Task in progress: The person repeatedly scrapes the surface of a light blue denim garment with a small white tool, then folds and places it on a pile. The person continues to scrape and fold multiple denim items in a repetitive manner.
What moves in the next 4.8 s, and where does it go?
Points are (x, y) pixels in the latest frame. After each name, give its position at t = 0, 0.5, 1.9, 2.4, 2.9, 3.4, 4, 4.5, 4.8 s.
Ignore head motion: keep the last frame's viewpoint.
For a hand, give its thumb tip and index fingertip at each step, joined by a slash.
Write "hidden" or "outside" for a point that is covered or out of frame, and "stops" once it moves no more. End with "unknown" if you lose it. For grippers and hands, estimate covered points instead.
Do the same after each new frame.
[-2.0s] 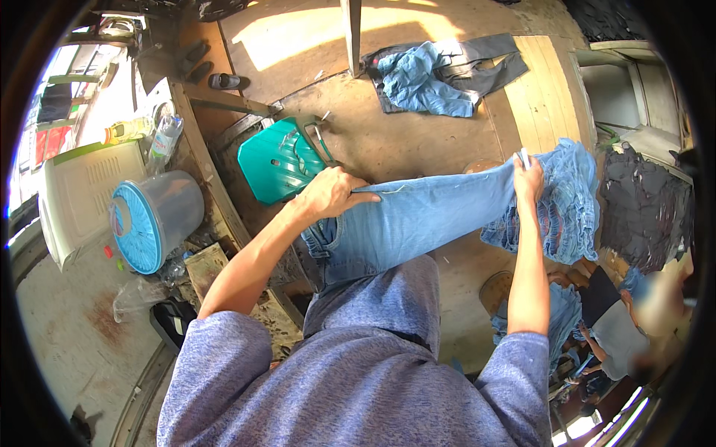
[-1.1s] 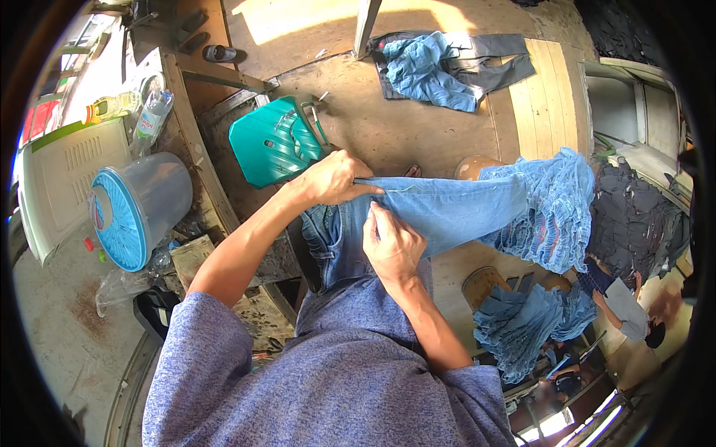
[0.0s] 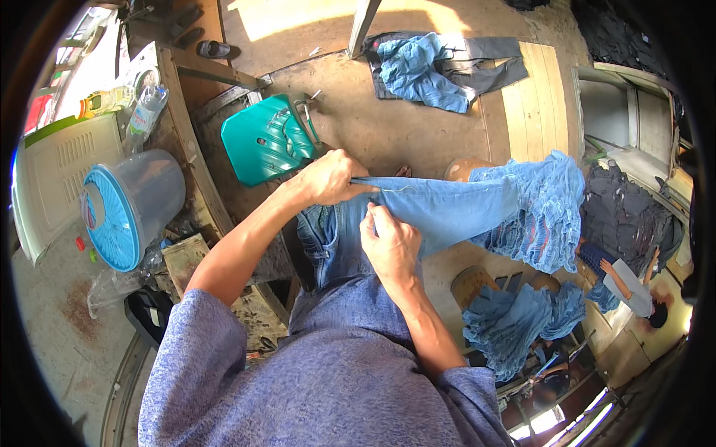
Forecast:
small white scraping tool: (373, 211) (373, 213) (385, 215) (382, 231) (382, 228) (381, 225) (377, 220) (380, 225) (380, 219)

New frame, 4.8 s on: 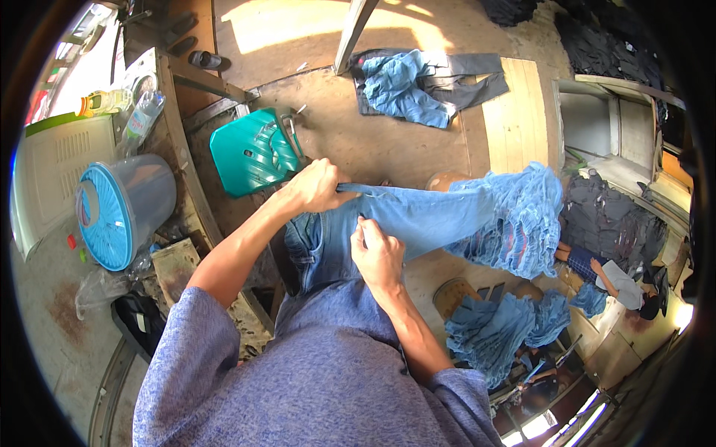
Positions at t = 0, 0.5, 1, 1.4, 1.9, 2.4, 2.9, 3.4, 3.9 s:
light blue jeans: (394, 218) (393, 218) (399, 218) (400, 237) (395, 224) (388, 219) (388, 224) stops
small white scraping tool: (361, 227) (363, 227) (372, 236) (438, 263) (427, 231) (417, 207) (420, 227) (417, 228) (419, 218)
left hand: (353, 198)/(343, 186) (354, 196)/(336, 190) (351, 196)/(344, 181) (421, 212)/(419, 199) (421, 201)/(400, 187) (425, 188)/(404, 177) stops
right hand: (359, 229)/(361, 224) (360, 229)/(362, 227) (368, 234)/(368, 228) (434, 264)/(437, 258) (424, 230)/(428, 224) (415, 210)/(418, 202) (419, 229)/(422, 224) (414, 231)/(416, 224) (418, 223)/(419, 219)

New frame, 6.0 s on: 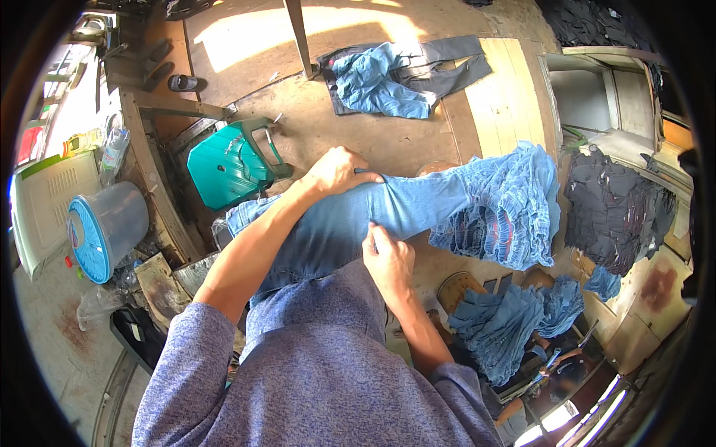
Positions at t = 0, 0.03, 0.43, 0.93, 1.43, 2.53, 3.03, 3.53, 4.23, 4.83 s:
light blue jeans: (345, 223) (344, 224) (342, 219) (341, 221) (341, 222) (337, 220) (334, 229) (320, 224) (317, 228) (303, 234)
small white scraping tool: (371, 229) (372, 233) (369, 210) (368, 212) (367, 214) (441, 231) (404, 245) (354, 232) (349, 235) (303, 256)
left hand: (379, 183)/(359, 175) (379, 183)/(358, 175) (379, 178)/(357, 170) (380, 178)/(354, 171) (380, 178)/(355, 171) (252, 247)/(226, 245) (303, 258)/(318, 247) (296, 259)/(309, 247) (291, 262)/(304, 242) (289, 267)/(296, 247)
right hand: (370, 226)/(371, 222) (371, 230)/(372, 226) (368, 213)/(368, 208) (368, 217)/(368, 210) (366, 219)/(367, 213) (445, 228)/(436, 227) (393, 241)/(399, 238) (330, 228)/(338, 241) (323, 234)/(336, 243) (295, 257)/(309, 257)

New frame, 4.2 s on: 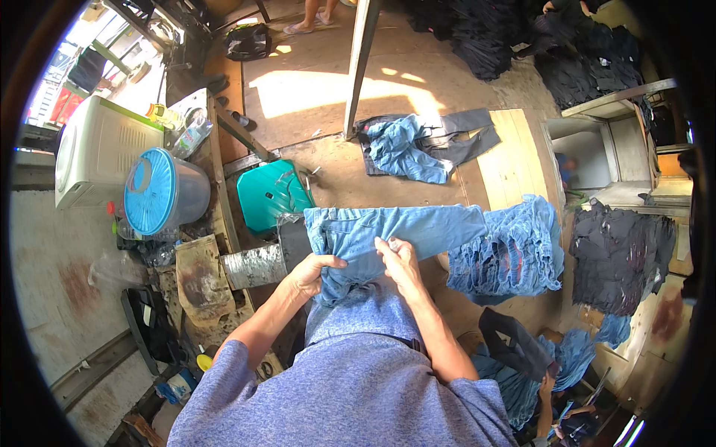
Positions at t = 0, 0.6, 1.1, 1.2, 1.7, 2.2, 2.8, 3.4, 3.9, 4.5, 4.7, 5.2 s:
light blue jeans: (367, 237) (357, 238) (364, 238) (363, 239) (368, 238) (369, 237) (369, 236) (365, 236) (391, 237) (409, 230) stops
small white scraping tool: (393, 245) (366, 238) (388, 241) (382, 249) (374, 258) (376, 256) (379, 248) (375, 249) (428, 204) (430, 246) (432, 244) (429, 253)
left hand: (341, 263)/(352, 251) (341, 264)/(348, 250) (341, 267)/(350, 254) (340, 269)/(349, 258) (340, 270)/(348, 259) (338, 268)/(346, 262) (337, 270)/(348, 255) (333, 270)/(344, 257) (370, 261)/(367, 248) (413, 260)/(408, 256) (405, 257)/(399, 256) (407, 263)/(411, 260)
right hand: (372, 242)/(381, 253) (360, 237)/(370, 240) (378, 238)/(386, 239) (373, 248)/(381, 247) (367, 256)/(376, 255) (369, 256)/(375, 254) (373, 252)/(380, 246) (372, 251)/(377, 244) (425, 201)/(422, 198) (415, 240)/(421, 255) (420, 238)/(422, 253) (418, 248)/(425, 266)

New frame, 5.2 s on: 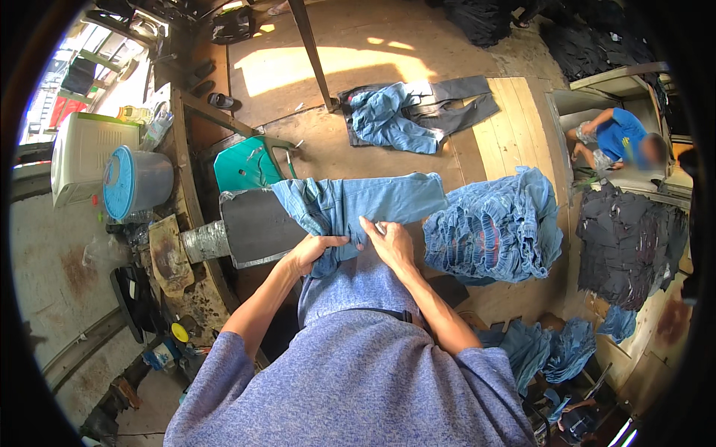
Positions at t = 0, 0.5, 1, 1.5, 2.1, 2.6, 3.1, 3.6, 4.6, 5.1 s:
left hand: (348, 238)/(355, 235) (345, 236)/(349, 235) (354, 236)/(355, 231) (348, 239)/(353, 233) (339, 232)/(342, 227) stops
right hand: (364, 221)/(377, 242) (372, 219)/(379, 236) (369, 221)/(377, 239) (374, 221)/(380, 235) (372, 220)/(380, 234) (359, 232)/(359, 234) (359, 241)/(359, 241) (358, 239)/(358, 238) (359, 235)/(361, 240) (359, 232)/(364, 232)

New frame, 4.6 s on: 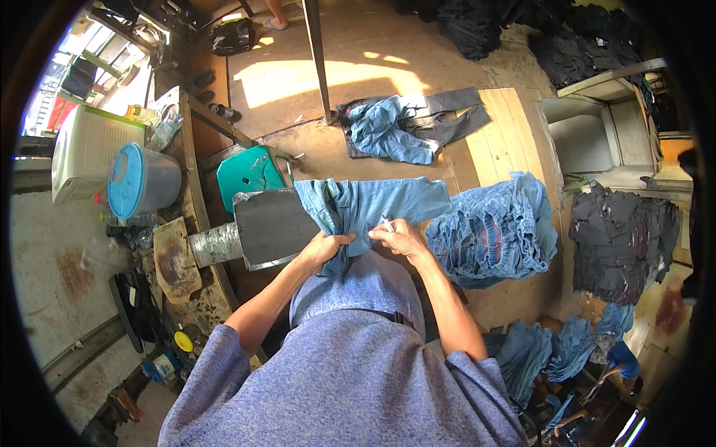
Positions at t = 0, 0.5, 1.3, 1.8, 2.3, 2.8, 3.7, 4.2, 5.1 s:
light blue jeans: (364, 207) (363, 206) (346, 215) (410, 194) (383, 194) (392, 196) (339, 218) (328, 220) (324, 217)
small white scraping tool: (388, 225) (386, 221) (439, 225) (501, 191) (396, 240) (420, 232) (437, 237) (383, 226) (325, 214)
left hand: (355, 235)/(356, 230) (354, 236)/(355, 230) (293, 228)/(291, 223) (391, 205)/(387, 202) (340, 195)/(342, 196) (362, 186)/(370, 192) (277, 270)/(282, 251) (362, 183)/(341, 169) (357, 170)/(337, 180)
right hand: (371, 236)/(372, 241) (371, 233)/(375, 234) (435, 208)/(434, 223) (507, 172)/(502, 188) (381, 247)/(396, 235) (410, 234)/(420, 229) (419, 232)/(415, 234) (379, 231)/(385, 222) (328, 222)/(325, 212)

